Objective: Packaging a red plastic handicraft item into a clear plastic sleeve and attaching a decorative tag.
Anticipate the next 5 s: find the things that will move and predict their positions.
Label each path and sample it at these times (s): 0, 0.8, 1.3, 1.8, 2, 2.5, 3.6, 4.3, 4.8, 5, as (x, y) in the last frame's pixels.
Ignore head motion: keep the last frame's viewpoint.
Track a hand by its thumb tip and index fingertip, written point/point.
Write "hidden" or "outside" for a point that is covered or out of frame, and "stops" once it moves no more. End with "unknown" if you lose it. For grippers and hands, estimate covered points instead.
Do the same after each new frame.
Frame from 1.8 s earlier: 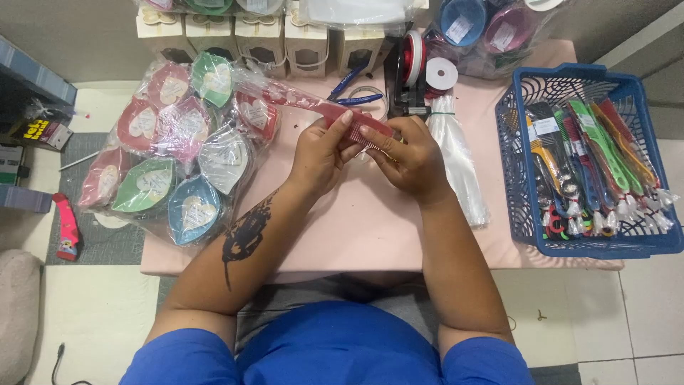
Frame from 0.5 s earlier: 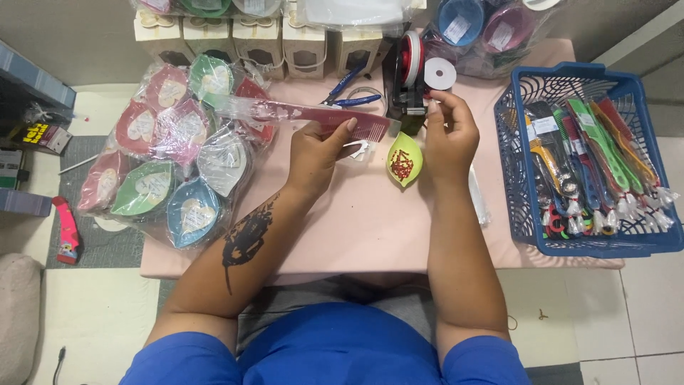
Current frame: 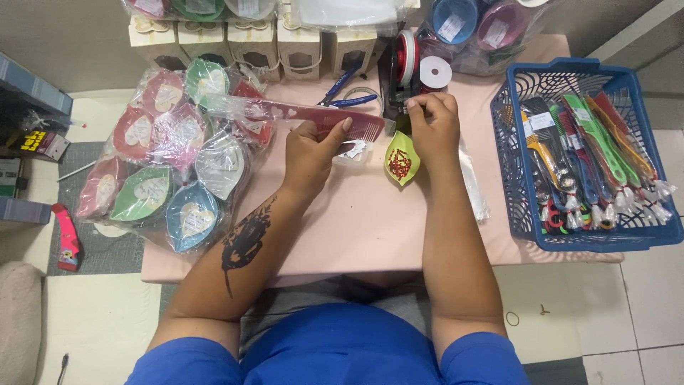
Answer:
red comb in clear plastic sleeve: (310, 114) (312, 116) (311, 114) (310, 114) (309, 114) (308, 113) (314, 124) (324, 132) (331, 137) (330, 137)
left hand: (349, 121)/(344, 120) (353, 122)/(347, 119) (351, 122)/(345, 120) (349, 121)/(343, 120) (348, 120)/(342, 119) (347, 119)/(340, 119) (352, 122)/(347, 120) (360, 130)/(354, 127) (363, 130)/(355, 132) (362, 130)/(355, 132)
right hand: (412, 103)/(410, 103) (411, 116)/(408, 120) (408, 124)/(407, 124) (409, 123)/(408, 125) (409, 123)/(408, 125) (408, 124)/(409, 126) (366, 134)/(365, 125) (371, 131)/(383, 121) (372, 127)/(390, 123) (371, 126)/(390, 124)

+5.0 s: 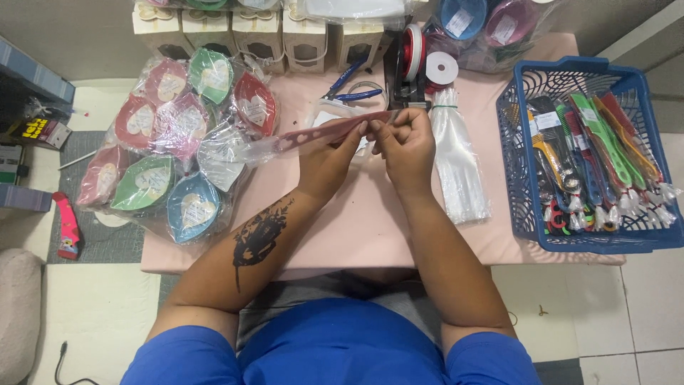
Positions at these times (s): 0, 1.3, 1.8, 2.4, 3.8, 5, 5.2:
red comb in clear plastic sleeve: (333, 130) (370, 162) (365, 133) (308, 90) (306, 93) (293, 97) (296, 94)
left hand: (366, 124)/(359, 126) (364, 137)/(381, 111) (372, 125)/(369, 134) (306, 86)/(315, 89) (373, 128)/(367, 121) (371, 124)/(361, 122) (375, 128)/(365, 122)
right hand: (375, 120)/(394, 119) (405, 112)/(402, 114) (393, 121)/(403, 95) (353, 151)/(358, 123) (370, 135)/(374, 126) (370, 128)/(369, 123) (371, 130)/(367, 129)

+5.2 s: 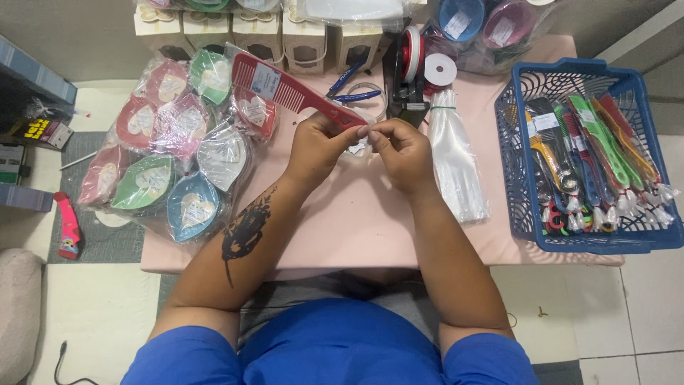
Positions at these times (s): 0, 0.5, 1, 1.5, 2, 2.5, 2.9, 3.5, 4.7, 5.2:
red comb in clear plastic sleeve: (296, 94) (294, 96) (296, 96) (296, 95) (297, 99) (296, 99) (296, 103) (299, 116) hidden hidden
left hand: (375, 128)/(364, 122) (365, 131)/(354, 141) (366, 132)/(360, 134) (367, 132)/(361, 132) (369, 131)/(363, 128) (362, 129)/(357, 132) (362, 126)/(357, 127) (376, 139)/(372, 132) (369, 129)/(361, 140) (373, 158)/(372, 147)
right hand: (370, 130)/(366, 130) (365, 136)/(366, 130) (366, 139)/(372, 136) (367, 140)/(372, 133) (365, 132)/(369, 126) (368, 136)/(369, 127) (370, 128)/(369, 128) (377, 135)/(374, 133) (383, 134)/(381, 134) (380, 143)/(379, 147)

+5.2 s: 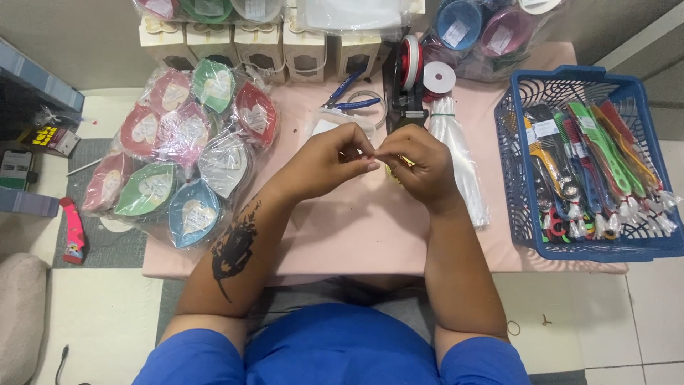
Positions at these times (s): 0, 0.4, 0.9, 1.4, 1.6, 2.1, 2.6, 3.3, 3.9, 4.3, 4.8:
red comb in clear plastic sleeve: hidden (332, 183) hidden hidden hidden hidden hidden hidden hidden (322, 192) (321, 192)
left hand: (371, 165)/(370, 154) (375, 177)/(373, 165) (373, 166)/(373, 163) (368, 157)/(369, 164) (366, 154)/(368, 161) (366, 158)/(368, 164) (367, 160)/(368, 166) (366, 160)/(365, 166) (365, 153)/(369, 157) (366, 152)/(371, 156) (366, 158)/(371, 157)
right hand: (377, 150)/(376, 154) (377, 158)/(374, 157) (379, 160)/(384, 138) (405, 142)/(406, 135) (415, 154)/(414, 150) (405, 171)/(403, 168) (403, 158)/(401, 153) (396, 157)/(396, 154) (383, 148)/(383, 143) (379, 149)/(378, 141) (376, 152)/(375, 147)

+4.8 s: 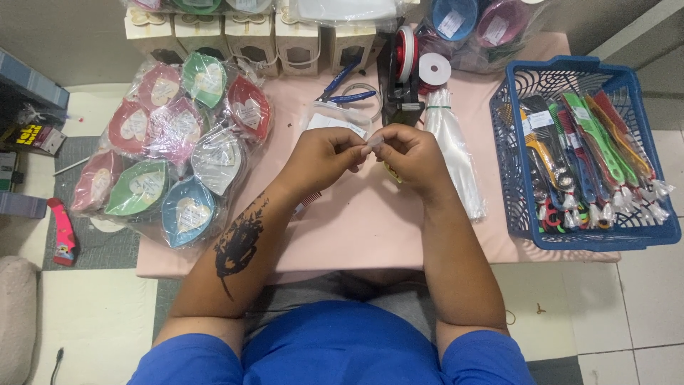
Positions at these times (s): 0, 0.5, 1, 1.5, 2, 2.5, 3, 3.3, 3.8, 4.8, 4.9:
red comb in clear plastic sleeve: (318, 187) (318, 188) (317, 191) (305, 185) (294, 180) (310, 180) (327, 179) hidden hidden (298, 177) (298, 175)

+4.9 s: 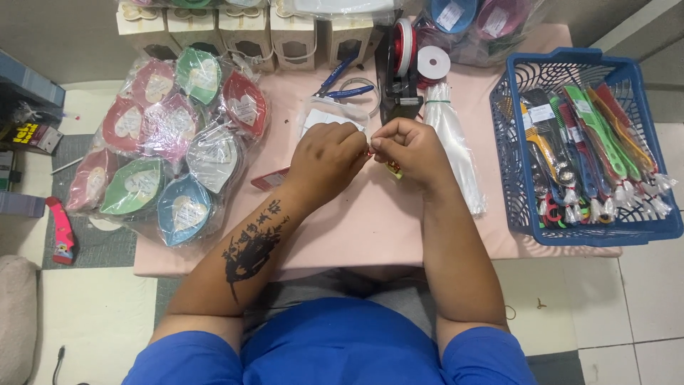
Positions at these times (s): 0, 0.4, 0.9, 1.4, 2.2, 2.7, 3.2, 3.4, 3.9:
small red twist tie: (370, 151) (370, 148) (371, 147) (364, 149) (374, 132) (370, 134) (366, 139) (365, 143) (362, 152)
left hand: (363, 148)/(358, 151) (364, 149)/(357, 151) (363, 150)/(358, 147) (356, 153)/(355, 149) (371, 133)/(372, 132) (369, 134)/(367, 131) (363, 138)/(362, 136) (361, 143)/(361, 140) (359, 152)/(358, 150)
right hand: (376, 144)/(374, 139) (373, 145)/(373, 139) (373, 143)/(374, 137) (366, 147)/(366, 143) (378, 131)/(379, 128) (374, 134)/(378, 129) (369, 138)/(370, 139) (366, 140)/(369, 141) (363, 149)/(365, 149)

